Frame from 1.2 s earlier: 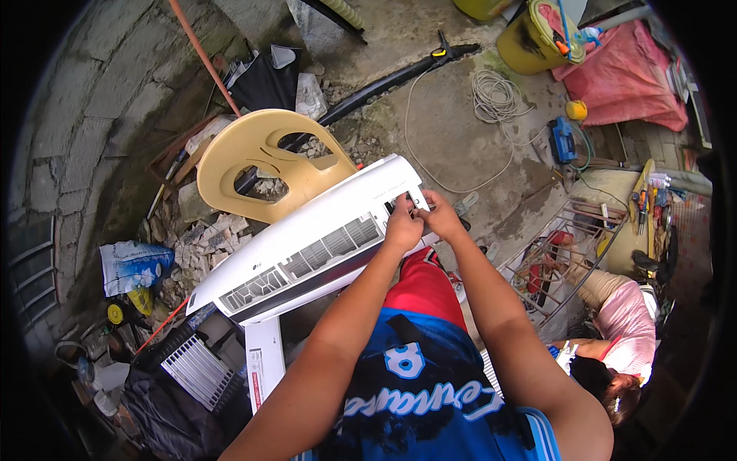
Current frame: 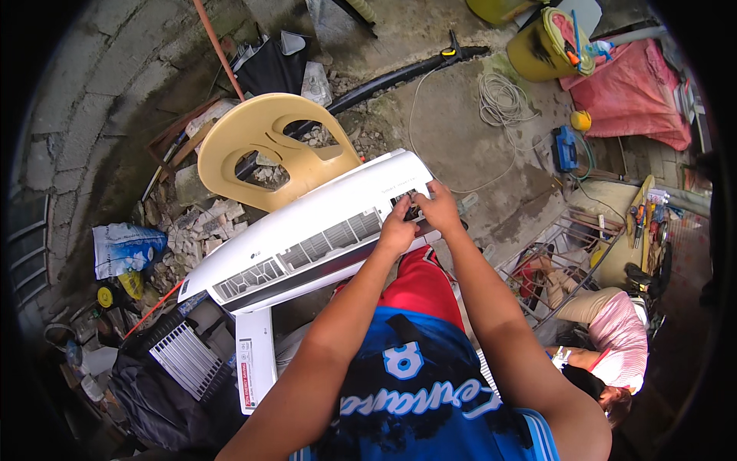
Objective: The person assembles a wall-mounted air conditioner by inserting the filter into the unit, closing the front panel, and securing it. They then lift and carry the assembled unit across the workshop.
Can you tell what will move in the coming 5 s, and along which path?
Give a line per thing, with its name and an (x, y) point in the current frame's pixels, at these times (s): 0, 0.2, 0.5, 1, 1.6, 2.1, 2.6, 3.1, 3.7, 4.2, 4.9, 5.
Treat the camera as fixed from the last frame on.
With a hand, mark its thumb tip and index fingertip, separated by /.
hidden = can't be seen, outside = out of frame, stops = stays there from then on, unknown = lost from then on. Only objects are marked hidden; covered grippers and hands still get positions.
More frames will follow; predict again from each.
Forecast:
white air conditioner front panel: (294, 221) (293, 221) (294, 221) (296, 218) (293, 219) (311, 229) (311, 232) (308, 231) (309, 226) (303, 229) stops
left hand: (412, 226)/(406, 195) (415, 224)/(413, 190) (411, 217)/(407, 196) (287, 279)/(288, 272) (184, 276)/(175, 279) (237, 298)/(221, 296) (257, 292)/(226, 299) (303, 273)/(265, 253) (305, 271)/(268, 255) (393, 318)/(389, 320) (330, 403)/(329, 379) (341, 370)/(339, 349)
right hand: (414, 196)/(425, 179) (414, 191)/(426, 181) (411, 186)/(420, 168) (421, 204)/(432, 176) (446, 161)/(445, 161) (441, 204)/(446, 190) (434, 215)/(443, 204) (432, 222)/(448, 200) (458, 268)/(464, 257) (477, 195)/(476, 187) (459, 165)/(455, 156) (451, 155)/(449, 148)

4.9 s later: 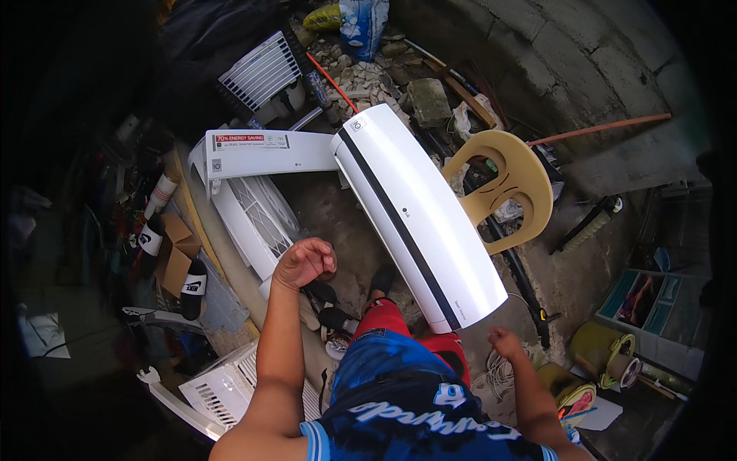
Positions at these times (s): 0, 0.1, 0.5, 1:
left hand: (298, 252)/(328, 250) (321, 260)/(339, 255) (352, 325)/(357, 331) (343, 245)/(344, 251)
right hand: (488, 336)/(490, 332) (492, 329)/(493, 327) (506, 278)/(504, 281) (504, 286)/(492, 286)

